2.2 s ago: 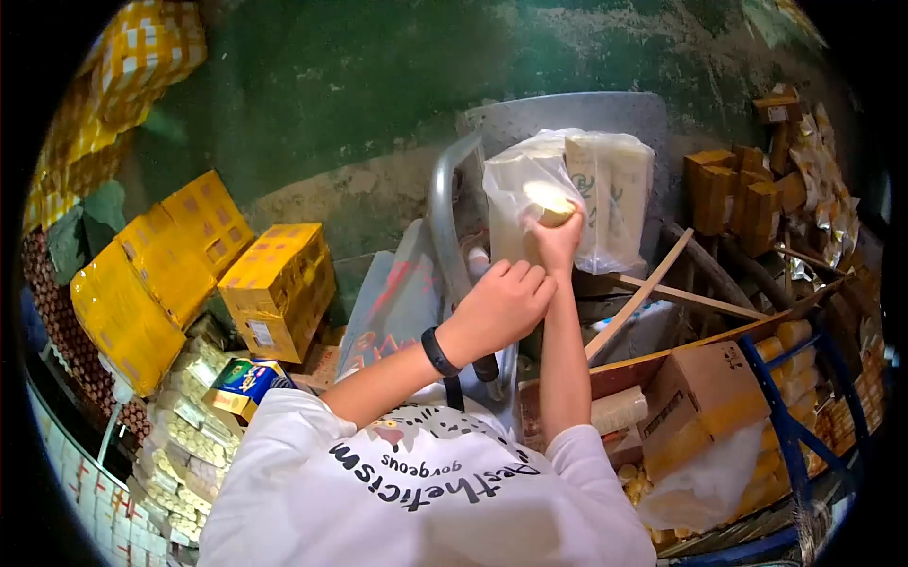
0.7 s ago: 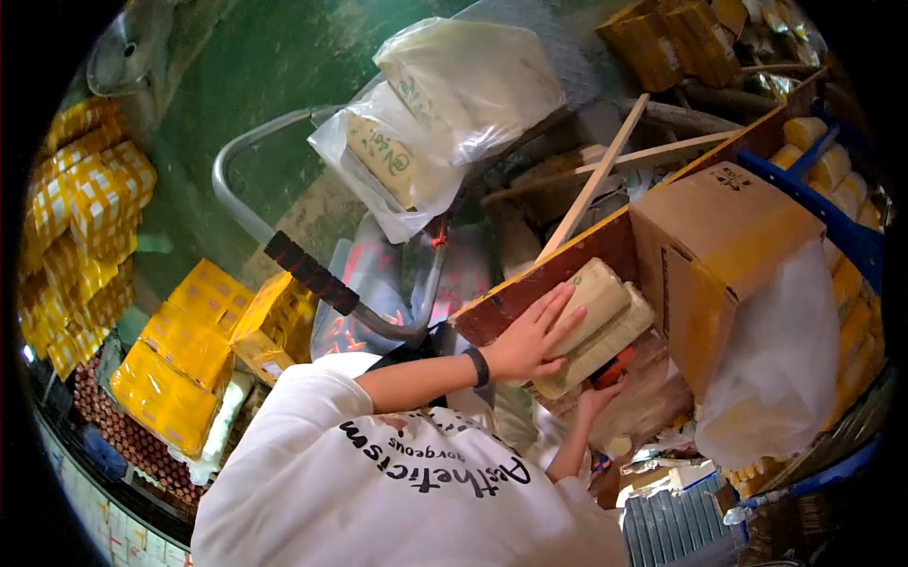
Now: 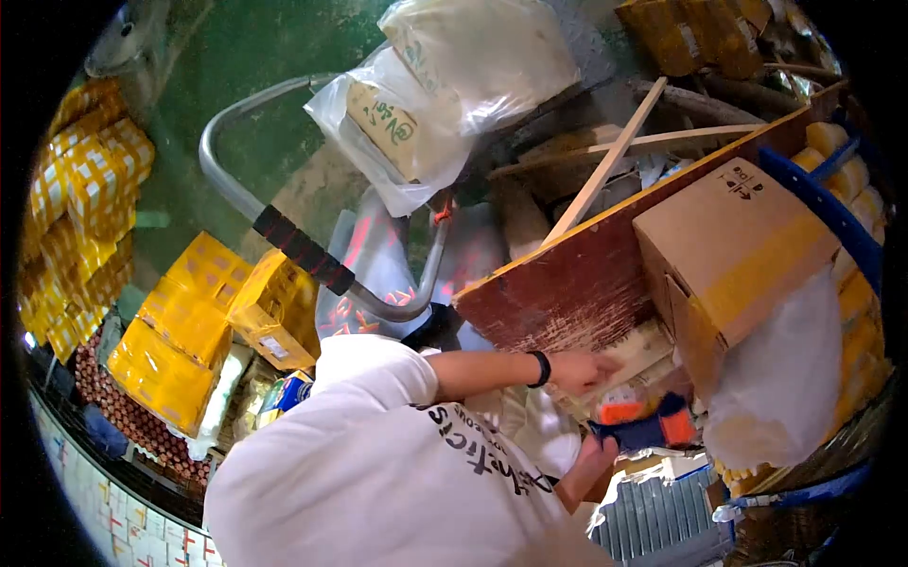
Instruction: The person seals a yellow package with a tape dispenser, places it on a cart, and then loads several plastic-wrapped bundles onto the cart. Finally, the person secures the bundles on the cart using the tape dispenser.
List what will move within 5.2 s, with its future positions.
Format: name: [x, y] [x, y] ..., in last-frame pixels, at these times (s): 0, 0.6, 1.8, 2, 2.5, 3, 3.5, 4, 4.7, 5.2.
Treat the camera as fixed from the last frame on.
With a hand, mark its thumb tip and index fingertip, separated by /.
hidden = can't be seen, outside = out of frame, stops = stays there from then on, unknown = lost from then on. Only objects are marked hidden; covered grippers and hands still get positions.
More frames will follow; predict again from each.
orange and blue tape dispenser: [645, 425] [632, 297] stops
large plastic bag of tan packages: [485, 60] [485, 60] [485, 60] [485, 60] [485, 60] [485, 60] [491, 63] [517, 65] [514, 27] [502, 15]
smaller white plastic bag of tan packages: [386, 130] [386, 130] [373, 120] [371, 123] [395, 113] stops
pair of tan paper-wrapped packages: [631, 366] [640, 390] stops
left hand: [595, 393]/[611, 378] [509, 346]/[523, 320] [248, 191]/[258, 178] [250, 191]/[258, 180] [223, 120]/[222, 102] [396, 24]/[390, 0] [417, 7]/[405, 15] [442, 15]/[438, 28] outside [391, 27]/[397, 6]
right hand: [608, 434]/[633, 410] [618, 311]/[661, 312] [356, 122]/[362, 96] [362, 108]/[371, 91] [393, 131]/[396, 122] [497, 149]/[503, 143] [492, 120]/[486, 122] [592, 138]/[582, 150] [597, 70]/[585, 75] [528, 71]/[563, 58]

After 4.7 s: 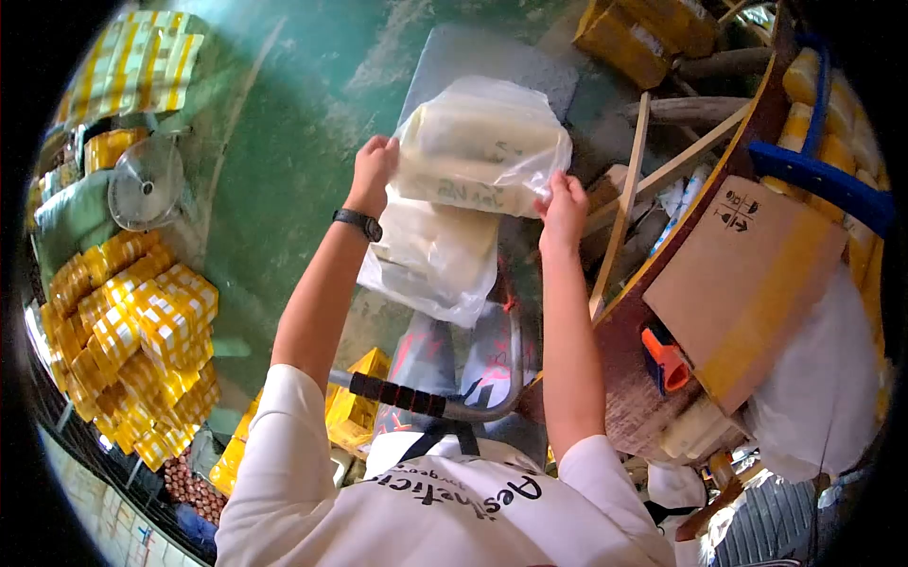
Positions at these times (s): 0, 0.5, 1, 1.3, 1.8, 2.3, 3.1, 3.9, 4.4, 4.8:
orange and blue tape dispenser: [664, 359] [664, 359] [664, 359] [664, 359] [664, 359] [664, 359] [659, 360] [570, 416] [444, 190] [454, 194]
gray platform cart with metal handle: [468, 170] [468, 170] [429, 176] [423, 193] [446, 194] [462, 181] [476, 197] [461, 180] stops
large plastic bag of tan packages: [478, 149] [461, 147] [469, 145] [474, 173] [492, 206] [503, 197] [503, 197] [503, 197] [493, 191] [491, 183]
left hand: [396, 140]/[399, 151] [369, 228]/[365, 207] [430, 388]/[402, 385] [399, 399]/[371, 391] [344, 375]/[332, 378] [359, 386]/[350, 388] [391, 411]/[385, 405] [417, 382]/[411, 369] [424, 174]/[419, 175] [411, 161]/[417, 164]
right hand: [559, 170]/[551, 180] [498, 206]/[521, 181] [501, 222]/[529, 212] [493, 247]/[514, 244] [492, 266]/[496, 271] [503, 322]/[504, 319] [644, 407]/[666, 386] [570, 462]/[569, 435] [430, 227]/[453, 215] [442, 223]/[463, 209]

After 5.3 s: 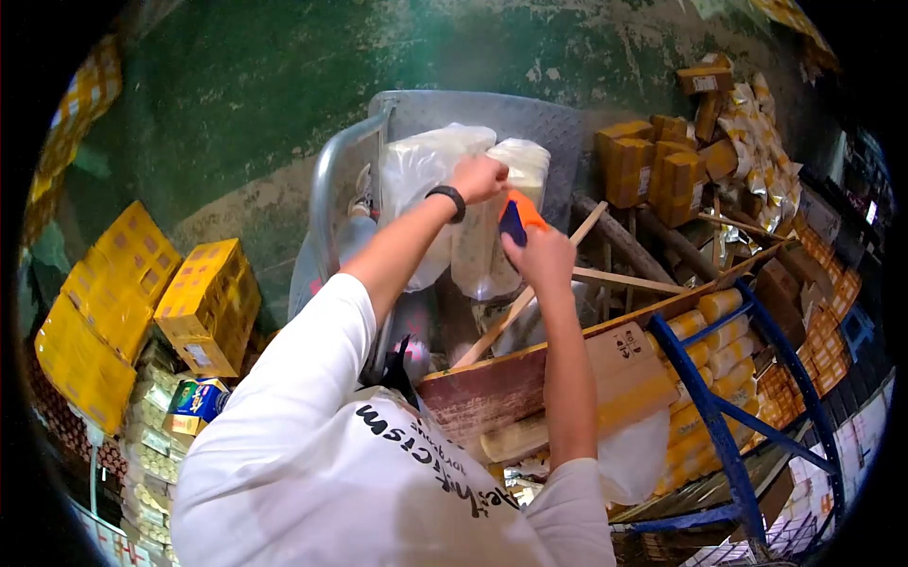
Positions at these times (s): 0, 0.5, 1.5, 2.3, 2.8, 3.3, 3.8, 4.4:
orange and blue tape dispenser: [521, 218] [511, 210] [508, 284] [506, 407] [500, 412] stops
large plastic bag of tan packages: [499, 220] [498, 220] [501, 214] [505, 220] [518, 226] stops
left hand: [509, 186]/[497, 182] [505, 170]/[496, 172] [502, 170]/[494, 172] [491, 263]/[499, 251] [502, 193]/[503, 185] [502, 191]/[499, 193] [519, 194]/[502, 189] [514, 192]/[500, 196]
right hand: [507, 238]/[530, 242] [498, 236]/[518, 232] [509, 294]/[526, 296] [516, 418]/[531, 420] [505, 261]/[513, 249] [487, 242]/[510, 220] [502, 229]/[513, 227] [496, 216]/[519, 205]

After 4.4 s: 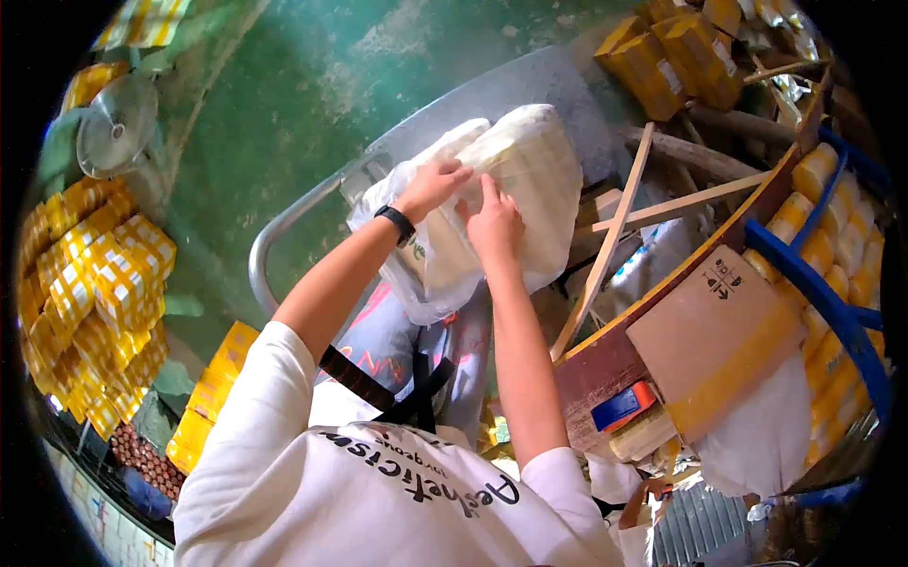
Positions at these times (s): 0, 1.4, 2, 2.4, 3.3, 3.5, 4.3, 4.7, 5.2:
large plastic bag of tan packages: [525, 191] [504, 208] [508, 215] [516, 223] [515, 210] [507, 212] [508, 190] [508, 194] [514, 200]
left hand: [469, 170]/[461, 183] [472, 164]/[466, 176] [475, 162]/[470, 175] [463, 168]/[455, 158] [487, 244]/[488, 241] [503, 263]/[493, 245] [528, 282]/[521, 272] [500, 294]/[505, 288] [492, 206]/[455, 169]
right hand: [463, 205]/[485, 180] [489, 219]/[492, 200] [491, 234]/[501, 224] [516, 267]/[515, 249] [504, 208]/[519, 190] [495, 190]/[510, 167] [529, 257]/[565, 231] [567, 246]/[561, 228] [506, 172]/[505, 130]

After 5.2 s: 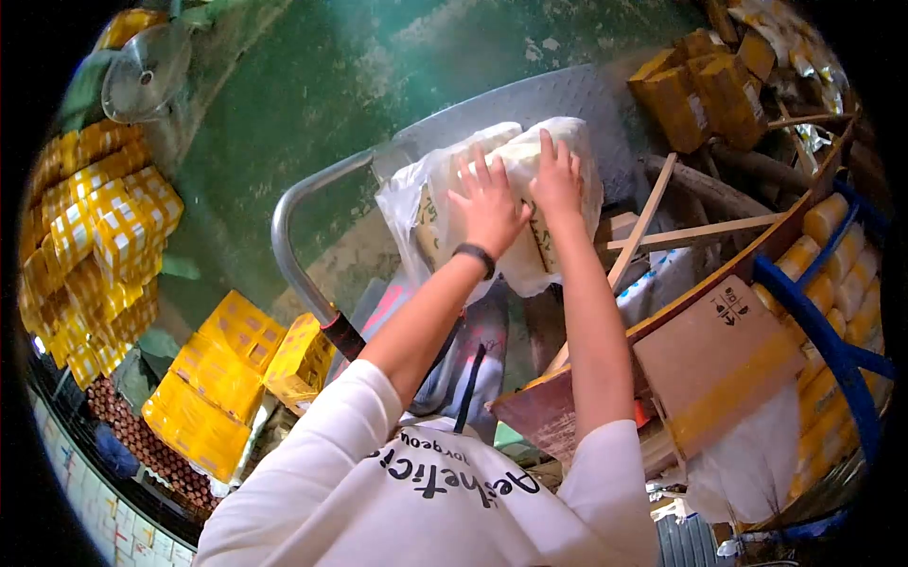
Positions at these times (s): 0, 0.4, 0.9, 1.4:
left hand: [524, 204]/[495, 162] [496, 189]/[473, 170] [465, 193]/[470, 164] [495, 176]/[501, 147]
right hand: [541, 175]/[547, 134] [551, 164]/[542, 147] [571, 156]/[549, 140] [565, 197]/[567, 182]

